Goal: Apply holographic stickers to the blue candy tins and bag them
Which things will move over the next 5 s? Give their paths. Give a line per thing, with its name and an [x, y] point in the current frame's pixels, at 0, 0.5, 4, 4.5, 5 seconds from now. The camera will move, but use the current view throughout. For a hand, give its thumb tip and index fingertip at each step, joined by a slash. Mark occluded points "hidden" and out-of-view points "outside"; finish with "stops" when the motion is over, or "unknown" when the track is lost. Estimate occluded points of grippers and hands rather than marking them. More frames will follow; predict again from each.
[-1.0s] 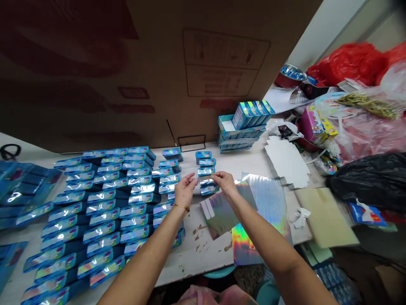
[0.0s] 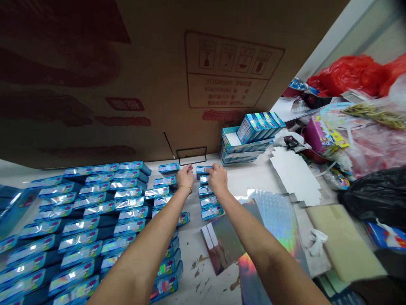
partly used holographic sticker sheet: [228, 236] [231, 235] hidden [357, 195] [357, 195]
left hand: [194, 173]/[196, 167] [210, 235]/[205, 219] [266, 301]/[276, 276] [270, 302]/[277, 278] [265, 293]/[268, 267]
right hand: [209, 172]/[205, 168] [242, 212]/[241, 198] unknown

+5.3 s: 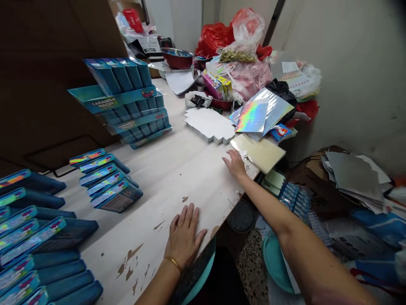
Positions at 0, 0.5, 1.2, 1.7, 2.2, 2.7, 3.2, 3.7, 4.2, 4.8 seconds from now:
white and teal cardboard tray blank: hidden hidden [203, 118] [201, 209] [206, 221] [171, 261] [170, 254] [168, 256] [164, 252] [161, 252]
small bunch of white cardboard blanks: hidden hidden [201, 122] [213, 220] [220, 239] [213, 266] stops
left hand: [203, 231]/[199, 209] [201, 229]/[197, 208] [201, 229]/[197, 207] outside outside outside [168, 304]/[168, 302] [171, 299]/[167, 298] [175, 280]/[175, 275] [177, 287]/[177, 285]
right hand: [225, 158]/[226, 153] [204, 136]/[208, 133] [205, 136]/[206, 133] [201, 260]/[200, 236] [225, 247]/[221, 238] outside outside [190, 268]/[192, 267] [184, 285]/[183, 275] [197, 281]/[182, 278]

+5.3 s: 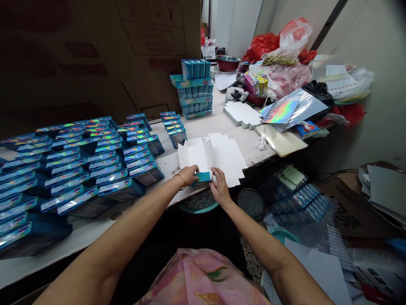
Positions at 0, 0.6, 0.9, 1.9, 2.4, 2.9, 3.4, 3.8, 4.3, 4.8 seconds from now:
white and teal cardboard tray blank: [197, 158] [199, 160] [195, 167] [187, 216] [189, 217] [191, 216] [191, 217] [190, 217] stops
left hand: [198, 179]/[199, 176] [205, 185]/[202, 186] [202, 196]/[196, 196] [163, 189]/[170, 177] [175, 183]/[177, 178] [183, 184]/[182, 188] [184, 186]/[176, 176] [182, 176]/[181, 182] [181, 192]/[182, 190] [181, 188]/[181, 188]
right hand: [213, 184]/[211, 168] [212, 185]/[209, 168] [215, 176]/[212, 163] [192, 184]/[185, 184] [189, 189]/[180, 189] [189, 186]/[190, 185] [189, 187]/[192, 179] [187, 179]/[191, 182] [190, 191]/[187, 189] [190, 188]/[188, 186]

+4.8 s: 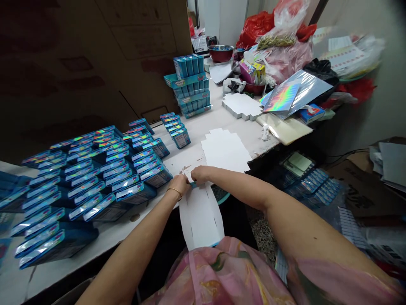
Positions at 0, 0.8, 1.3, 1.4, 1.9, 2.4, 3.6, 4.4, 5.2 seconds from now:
white and teal cardboard tray blank: [201, 215] [186, 180] [187, 178] [186, 178] [185, 182] [201, 190] [195, 177] [191, 174] [188, 175]
left hand: [190, 186]/[190, 186] [199, 204]/[197, 191] [193, 193]/[196, 183] [193, 186]/[196, 180] [183, 197]/[183, 198] [181, 191]/[191, 183] [192, 180]/[187, 177] [183, 179]/[174, 169] [180, 183]/[173, 172]
right hand: [198, 185]/[196, 183] [211, 174]/[211, 172] [209, 171]/[210, 168] [207, 169]/[208, 164] [205, 184]/[201, 185] unknown

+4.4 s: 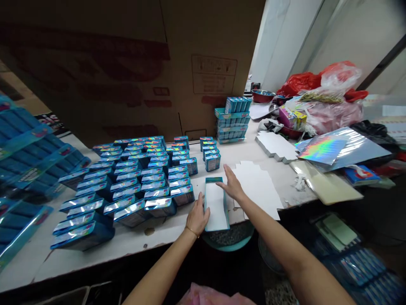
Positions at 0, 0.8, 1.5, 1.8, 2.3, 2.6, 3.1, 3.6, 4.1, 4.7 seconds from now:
white and teal cardboard tray blank: [216, 204] [217, 210] [217, 213] [219, 214] [219, 216] [219, 216] [217, 210] [218, 207] [218, 221] [219, 222]
bunch of three blue candy tins: [211, 157] [209, 159] [210, 177] [212, 186] [215, 182] stops
pair of blue candy tins: [208, 142] [208, 142] [208, 142] [208, 142] [208, 142] [207, 147] [246, 189] [246, 203] [213, 205] [215, 204]
left hand: [207, 207]/[201, 193] [203, 210]/[200, 195] [204, 210]/[201, 196] [205, 210]/[204, 196] [204, 211]/[203, 198] [204, 210]/[202, 197] [207, 208]/[204, 197] [209, 222]/[207, 209] stops
right hand: [216, 182]/[222, 166] [207, 167]/[204, 148] [217, 187]/[209, 161] [212, 198]/[205, 173] [207, 151]/[201, 133] [206, 153]/[203, 138] [247, 199]/[241, 174] [244, 215]/[241, 187] [214, 216]/[203, 197] [217, 213]/[212, 191]

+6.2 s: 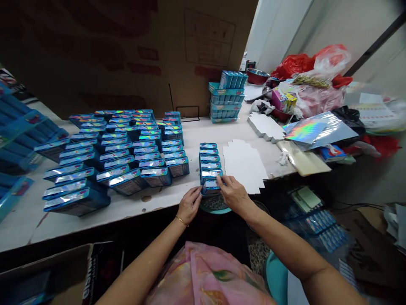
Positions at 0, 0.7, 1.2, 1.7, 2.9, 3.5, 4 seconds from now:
clear plastic bag: hidden hidden [306, 159] [325, 154] [232, 260] [221, 232] [230, 249]
left hand: [201, 196]/[203, 186] [210, 178]/[208, 165] [210, 177]/[210, 165] [210, 178]/[210, 165] [218, 245]/[223, 247] [218, 232]/[216, 231] [232, 262]/[221, 251]
right hand: [220, 190]/[215, 178] [271, 173]/[269, 167] [303, 166]/[303, 166] [325, 150]/[321, 152] [234, 250]/[249, 241] [225, 223]/[231, 228] [240, 253]/[245, 255]

